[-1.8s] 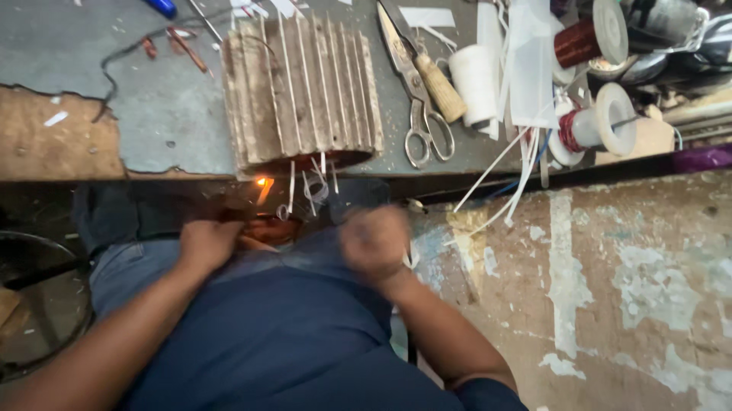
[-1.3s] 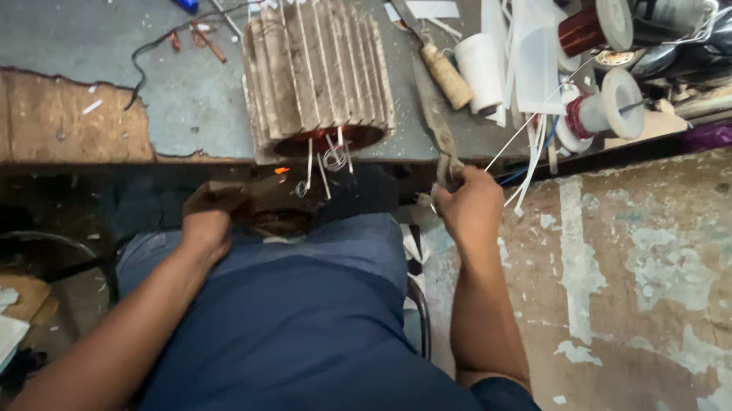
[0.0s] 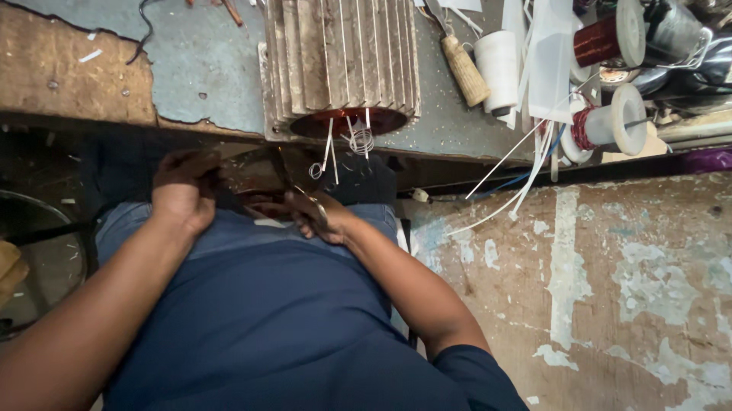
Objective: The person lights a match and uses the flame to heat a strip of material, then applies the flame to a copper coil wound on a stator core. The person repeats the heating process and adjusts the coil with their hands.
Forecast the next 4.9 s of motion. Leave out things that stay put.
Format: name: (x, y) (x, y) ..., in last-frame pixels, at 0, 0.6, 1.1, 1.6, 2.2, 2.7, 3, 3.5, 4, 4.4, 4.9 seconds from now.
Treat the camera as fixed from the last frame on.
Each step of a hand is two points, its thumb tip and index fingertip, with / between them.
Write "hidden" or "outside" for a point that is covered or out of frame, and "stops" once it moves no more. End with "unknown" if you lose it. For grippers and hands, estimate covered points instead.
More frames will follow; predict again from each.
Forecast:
finned stator with copper coil: (340, 63) (340, 63) (340, 63) (340, 63) (340, 63) (356, 62) (363, 82) (346, 70) (350, 19) stops
large metal scissors: (293, 188) (291, 192) (302, 196) (329, 219) (462, 111) outside stops
long tan strip of material: (238, 159) (228, 157) (189, 134) (74, 66) outside stops
left hand: (212, 157)/(201, 148) (205, 157)/(198, 151) (212, 175)/(205, 154) (94, 155)/(71, 137) (228, 89)/(242, 71) (324, 64)/(349, 27) outside (259, 12)/outside (300, 69)/(295, 39) (313, 88)/(313, 61) (345, 90)/(341, 62)
right hand: (292, 195)/(297, 211) (286, 197)/(298, 214) (302, 192)/(302, 204) (331, 243)/(352, 246) (444, 152)/(461, 169) (426, 95)/(407, 26) (537, 12)/outside outside (413, 91)/(417, 56) (391, 79)/(399, 55) (402, 39)/(400, 30)

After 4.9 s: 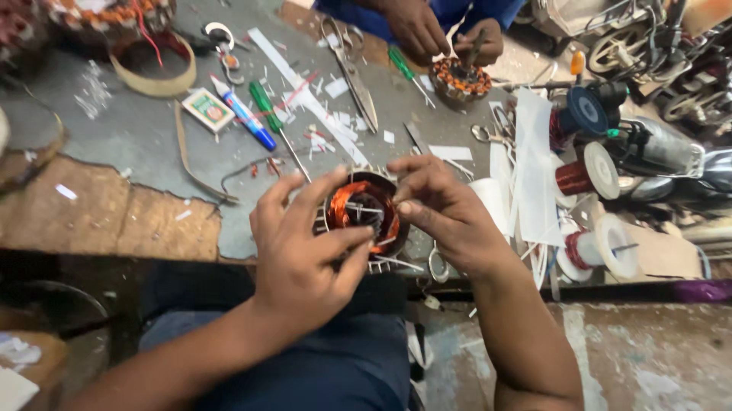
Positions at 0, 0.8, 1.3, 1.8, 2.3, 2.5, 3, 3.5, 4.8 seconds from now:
left hand: (365, 246)/(361, 231) (350, 213)/(333, 195) (388, 230)/(375, 210) (384, 232)/(381, 216) (383, 216)/(371, 217) (379, 218)/(369, 218) (375, 223)/(378, 217) (373, 224)/(381, 218) (369, 232)/(383, 223)
right hand: (405, 208)/(404, 200) (429, 200)/(436, 185) (405, 224)/(408, 198) (394, 229)/(398, 212) (400, 225)/(407, 210) (402, 219)/(408, 207) (391, 226)/(396, 215) (387, 230)/(394, 216) (389, 237)/(396, 232)

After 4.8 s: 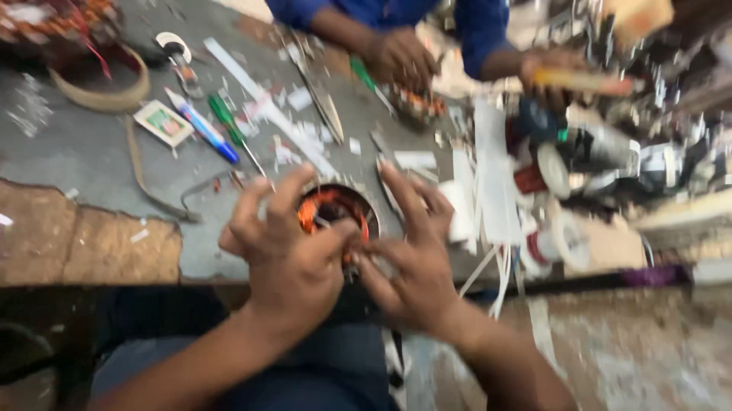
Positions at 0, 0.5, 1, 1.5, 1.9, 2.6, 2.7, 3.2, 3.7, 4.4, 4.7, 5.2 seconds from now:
left hand: (337, 236)/(351, 226) (345, 238)/(351, 230) (345, 240)/(351, 229) (345, 236)/(349, 229) (339, 231)/(347, 225) (341, 232)/(344, 227) (340, 230)/(344, 223) (333, 241)/(330, 230) (332, 246)/(329, 240) outside outside outside/(453, 406)
right hand: (357, 239)/(363, 234) (372, 243)/(378, 234) (363, 238)/(369, 229) (358, 237)/(366, 229) (381, 245)/(387, 230) (352, 238)/(356, 229) (351, 233)/(354, 222) (397, 204)/(404, 199) (404, 224)/(408, 216) outside/(471, 392) outside outside/(459, 394)

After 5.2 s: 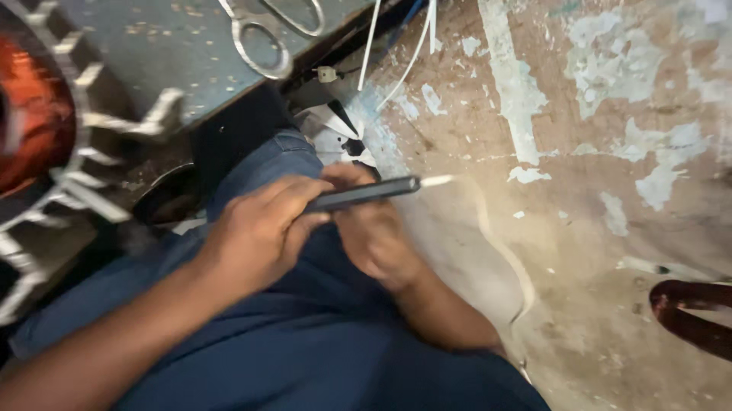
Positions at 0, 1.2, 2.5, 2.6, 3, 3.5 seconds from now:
black power bank with white cable: (360, 194) (352, 192) (354, 247) hidden hidden hidden
left hand: (323, 217)/(329, 184) (314, 222)/(313, 218) (346, 242)/(351, 235) (343, 233)/(349, 216) (348, 242)/(348, 225) (293, 212)/(300, 201)
right hand: (372, 200)/(337, 165) (353, 232)/(350, 173) (342, 248)/(344, 202) (327, 232)/(339, 198) (344, 247)/(344, 216) (331, 210)/(316, 195)

